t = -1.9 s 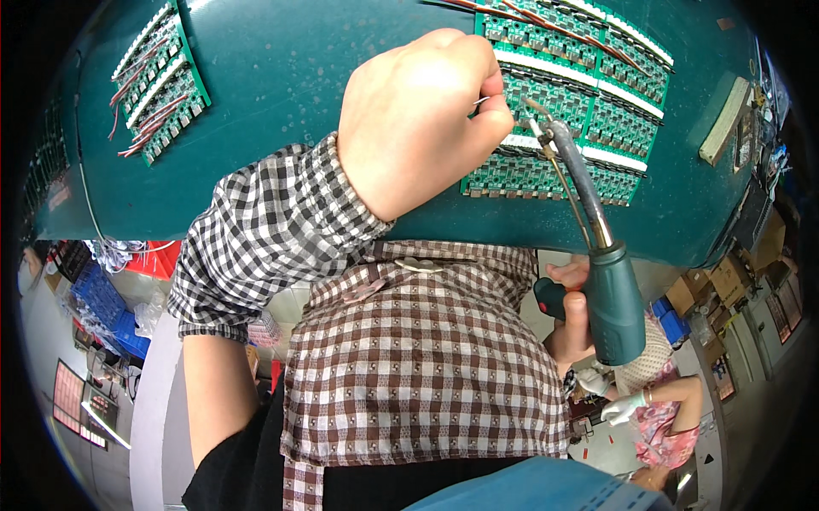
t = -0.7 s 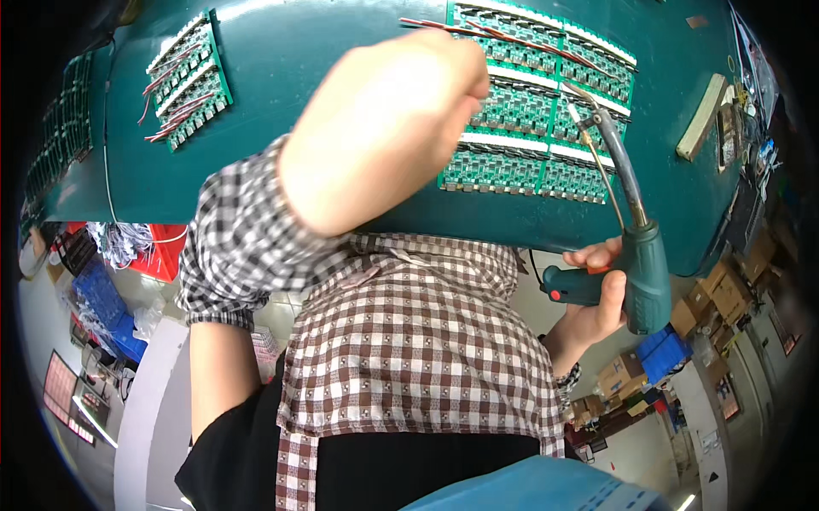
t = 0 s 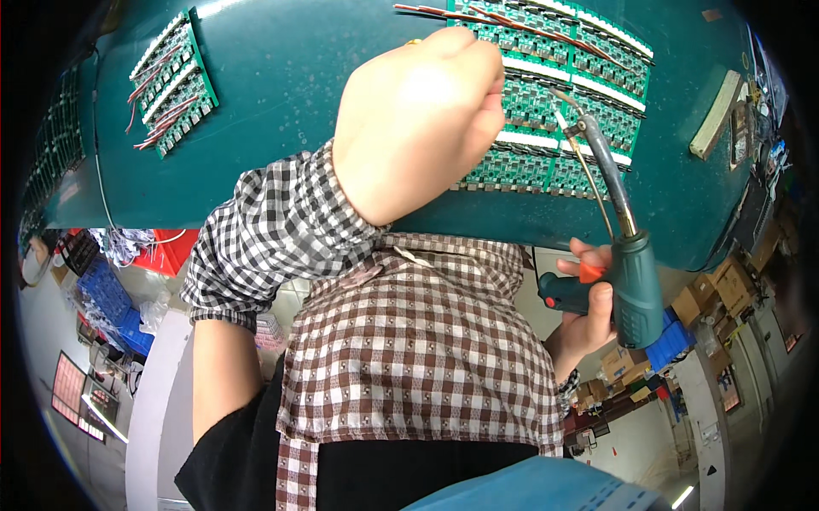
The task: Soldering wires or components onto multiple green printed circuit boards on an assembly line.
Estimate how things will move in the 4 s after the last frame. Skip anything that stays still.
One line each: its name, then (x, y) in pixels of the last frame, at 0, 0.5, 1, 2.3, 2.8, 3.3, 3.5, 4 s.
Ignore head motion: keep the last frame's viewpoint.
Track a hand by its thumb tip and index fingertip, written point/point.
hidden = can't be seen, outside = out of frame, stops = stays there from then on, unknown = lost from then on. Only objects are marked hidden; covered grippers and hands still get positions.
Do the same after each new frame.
green soldering gun: (631, 262) (620, 263) (605, 260) stops
right hand: (601, 287)/(606, 239) (588, 287)/(591, 248) (566, 279)/(575, 252) (564, 274)/(567, 254) (567, 277)/(577, 251) (568, 280)/(574, 258) (568, 281)/(569, 262) (567, 284)/(576, 252)

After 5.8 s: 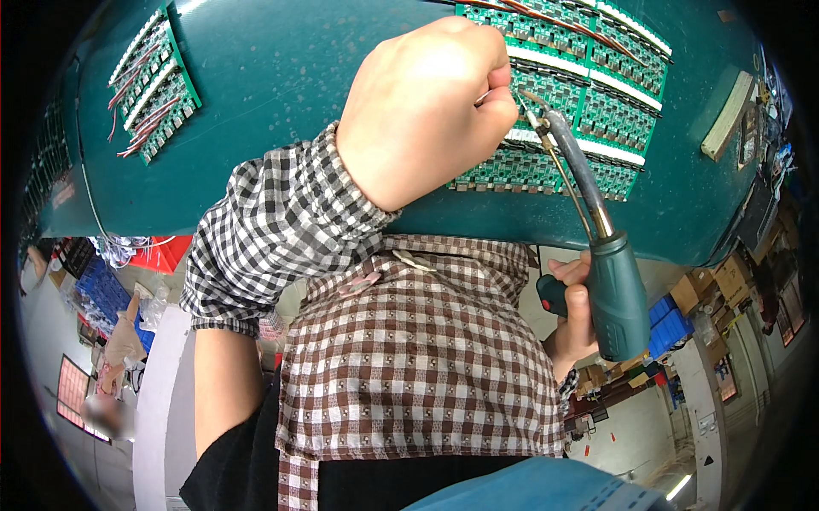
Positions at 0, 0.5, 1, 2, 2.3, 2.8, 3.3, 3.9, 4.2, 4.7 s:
green soldering gun: (613, 263) (612, 265) (609, 264) (656, 272) (721, 313) (718, 239) (644, 208) (630, 213) (645, 250) (605, 243)
short red, white and black wire: (481, 100) hidden hidden hidden hidden hidden hidden hidden (441, 84) hidden
right hand: (574, 287)/(590, 249) (574, 289)/(589, 251) (568, 285)/(583, 253) (627, 293)/(633, 252) (730, 287)/(731, 272) (711, 233)/(713, 215) (643, 241)/(609, 194) (634, 254)/(594, 207) (633, 283)/(616, 233) (575, 272)/(575, 233)

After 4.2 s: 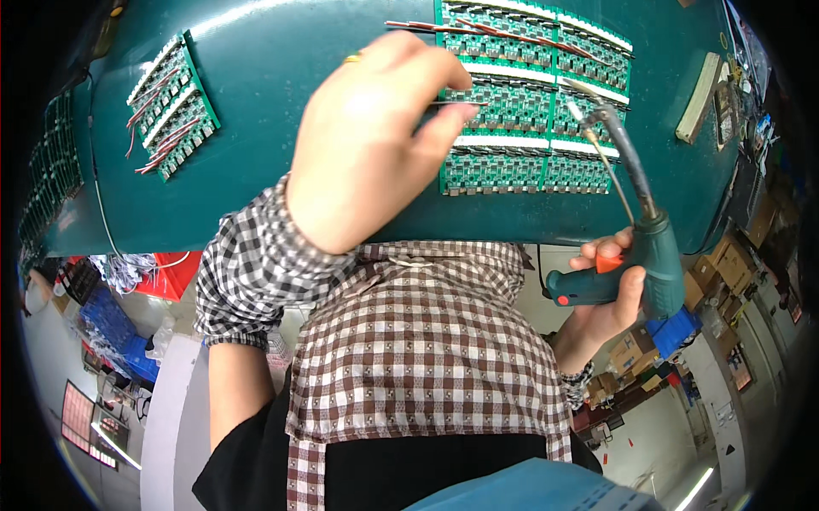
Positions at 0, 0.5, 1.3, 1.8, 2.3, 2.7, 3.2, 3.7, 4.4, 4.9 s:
green soldering gun: (653, 243) (615, 242) (609, 240) (605, 242) (606, 244) (611, 249) (607, 246) stops
left hand: (453, 97)/(454, 74) (460, 101)/(462, 97) stops
right hand: (645, 275)/(624, 231) (590, 272)/(585, 236) (577, 273)/(586, 235) (573, 271)/(582, 236) (574, 269)/(582, 238) (581, 275)/(586, 242) (582, 274)/(579, 246) stops

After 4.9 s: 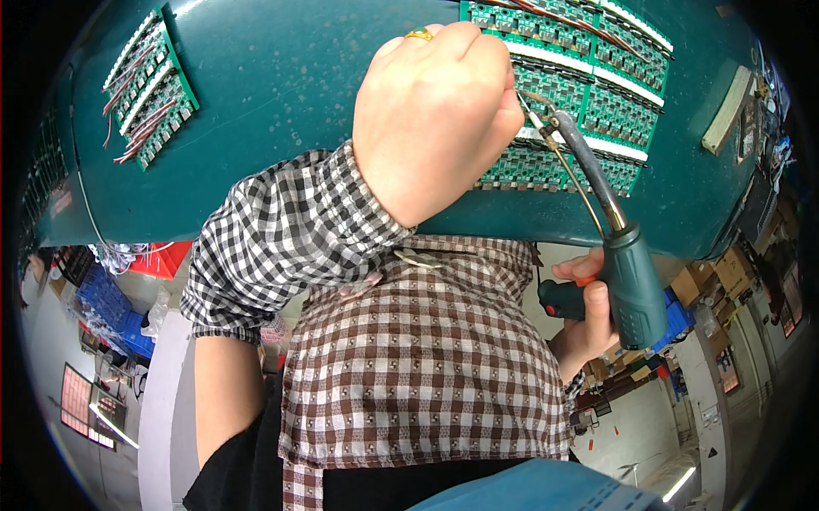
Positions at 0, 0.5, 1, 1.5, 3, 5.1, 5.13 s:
green soldering gun: (626, 257) (625, 255) (629, 259) (655, 259) (684, 232) (675, 166) (674, 166)
left hand: (489, 84)/(490, 83) (488, 85)/(489, 84) (495, 84)/(484, 85) (487, 82)/(487, 80) (452, 96)/(449, 90) unknown
right hand: (595, 285)/(595, 254) (593, 284)/(594, 251) (596, 286)/(596, 252) (637, 287)/(624, 248) (687, 257)/(662, 221) (684, 174)/(665, 146) (683, 175)/(665, 146)

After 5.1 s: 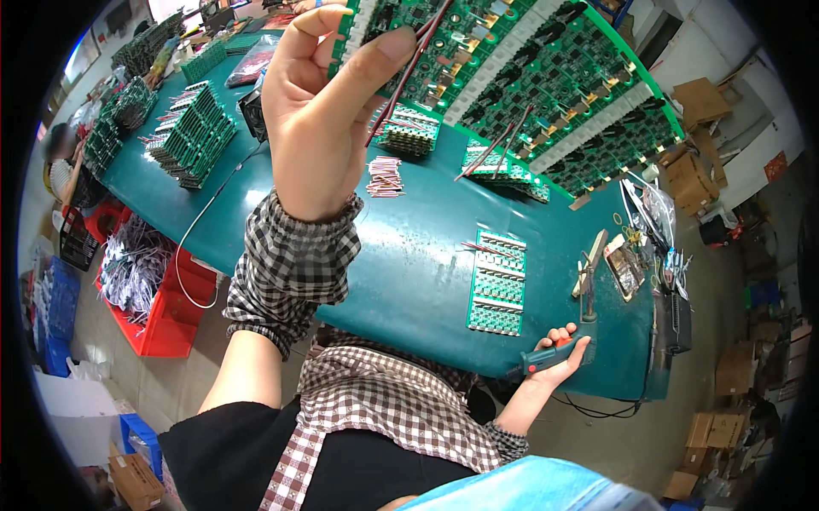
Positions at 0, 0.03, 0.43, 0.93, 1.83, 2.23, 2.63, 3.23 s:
green soldering gun: (582, 337) (582, 338) (588, 338) (591, 348) (579, 343) (588, 347) (596, 348) (596, 346)
green circuit board panel: (518, 70) (517, 72) (447, 207) (433, 285) (453, 297) (455, 284) stops
short red, white and black wire: (484, 153) (483, 154) (412, 229) (394, 283) (428, 299) (424, 293) (419, 285) (419, 285)
left hand: (361, 48)/(349, 11) (360, 49)/(346, 12) (416, 153)/(416, 133) (439, 239)/(428, 223) (458, 247)/(453, 230) (453, 235)/(459, 220) (385, 210)/(384, 202) (388, 206)/(385, 199)
right hand: (589, 338)/(572, 329) (589, 339)/(571, 329) (597, 345)/(576, 334) (595, 358)/(574, 346) (582, 352)/(561, 341) (591, 356)/(572, 343) (598, 356)/(577, 347) (599, 357)/(579, 345)

